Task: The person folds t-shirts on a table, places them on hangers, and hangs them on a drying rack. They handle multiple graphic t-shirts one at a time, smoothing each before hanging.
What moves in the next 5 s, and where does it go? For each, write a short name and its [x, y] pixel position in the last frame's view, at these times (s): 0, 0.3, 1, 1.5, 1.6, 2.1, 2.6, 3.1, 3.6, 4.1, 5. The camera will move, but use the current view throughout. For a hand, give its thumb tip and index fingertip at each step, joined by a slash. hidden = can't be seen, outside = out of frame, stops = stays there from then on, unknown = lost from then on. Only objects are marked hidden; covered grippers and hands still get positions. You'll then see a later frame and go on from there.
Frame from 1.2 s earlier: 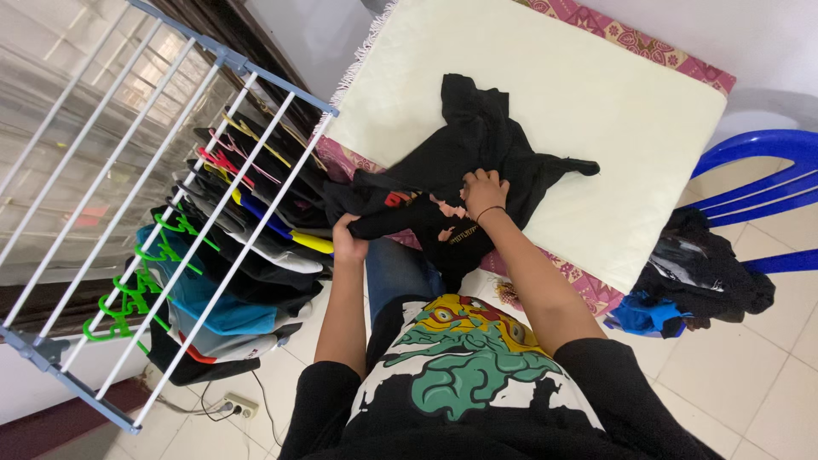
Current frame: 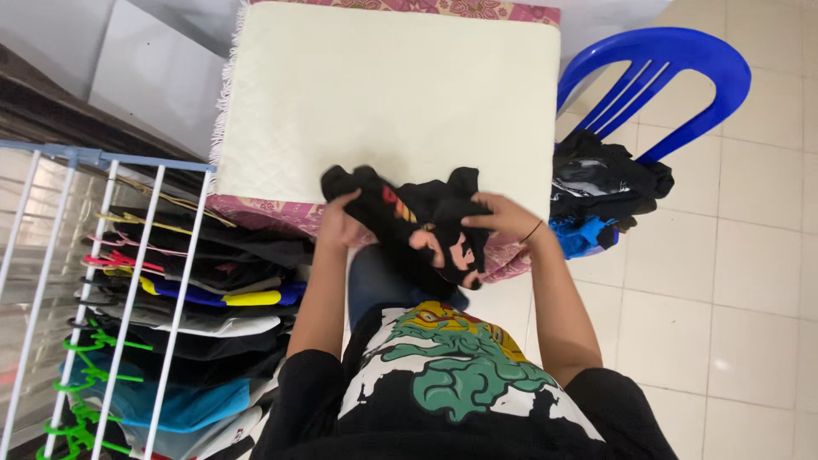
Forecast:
black Pink Floyd t-shirt: [424, 227] [429, 198] [395, 157] [370, 110] [372, 112] [405, 116] [429, 137] [425, 128] [409, 127] [408, 134] [395, 138]
left hand: [357, 192]/[363, 180] [334, 178]/[334, 164] [268, 103]/[246, 82] [315, 188]/[266, 177] [316, 196]/[270, 187] [331, 233]/[331, 235] [367, 240]/[360, 240] [361, 182]/[345, 163] [327, 154]/[290, 152] [273, 183]/[246, 192] [254, 181]/[242, 194]
right hand: [468, 222]/[470, 212] [510, 165]/[515, 159] [525, 69]/[528, 46] [471, 173]/[495, 160] [473, 182]/[494, 173] [557, 171]/[571, 171] [573, 194]/[588, 195] [552, 199]/[568, 215] [542, 213]/[577, 208] [535, 109]/[554, 99] [548, 23]/[548, 27]

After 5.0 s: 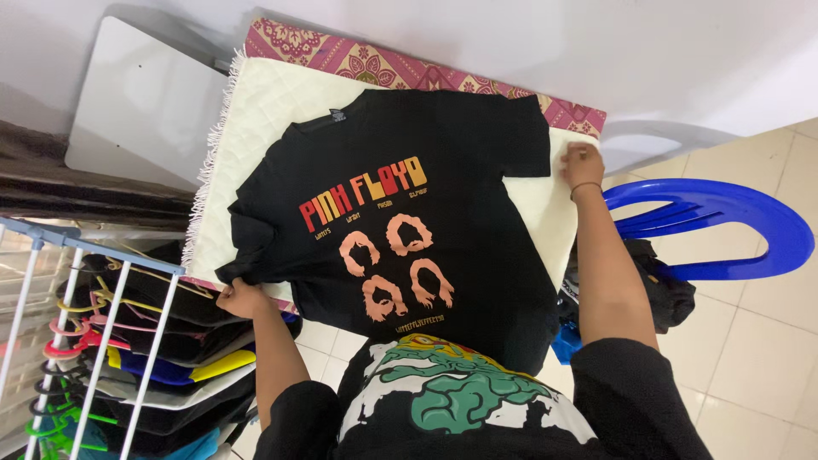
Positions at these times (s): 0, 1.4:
black Pink Floyd t-shirt: [394, 230] [417, 240]
left hand: [236, 273]/[223, 283] [363, 312]/[320, 300]

